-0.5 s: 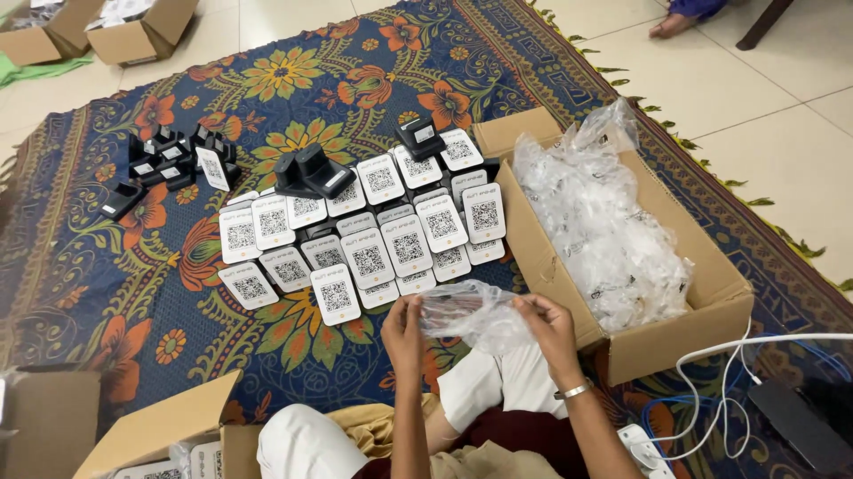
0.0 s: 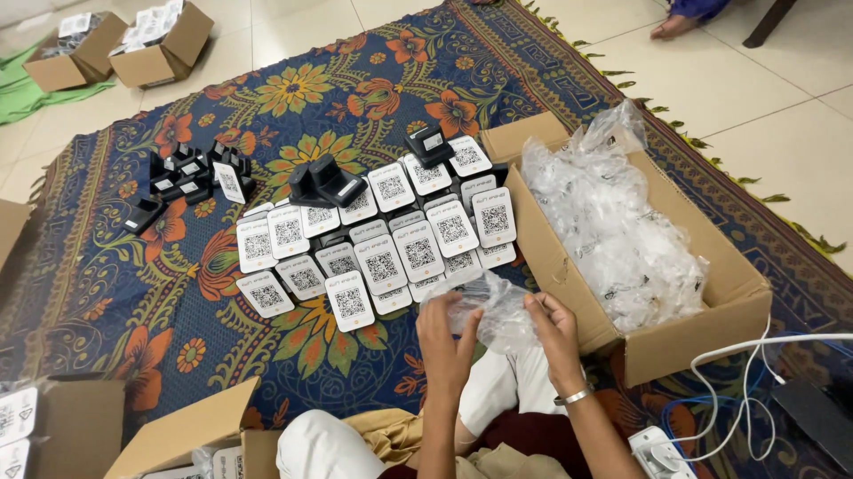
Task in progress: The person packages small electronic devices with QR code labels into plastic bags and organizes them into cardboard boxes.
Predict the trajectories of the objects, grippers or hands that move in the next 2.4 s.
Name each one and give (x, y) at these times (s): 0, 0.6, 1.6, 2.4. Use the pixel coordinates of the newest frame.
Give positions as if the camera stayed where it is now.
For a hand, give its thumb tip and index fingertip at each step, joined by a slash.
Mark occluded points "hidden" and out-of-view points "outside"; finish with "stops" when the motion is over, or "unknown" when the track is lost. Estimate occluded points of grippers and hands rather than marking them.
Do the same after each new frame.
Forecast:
clear plastic bag: (496, 313) (451, 329) (403, 332) (380, 323)
left hand: (480, 314)/(452, 297) (423, 325)/(429, 334) (352, 346)/(342, 319) (347, 352)/(320, 328)
right hand: (531, 298)/(525, 309) (470, 325)/(474, 303) (491, 293)/(491, 271) (494, 299)/(499, 279)

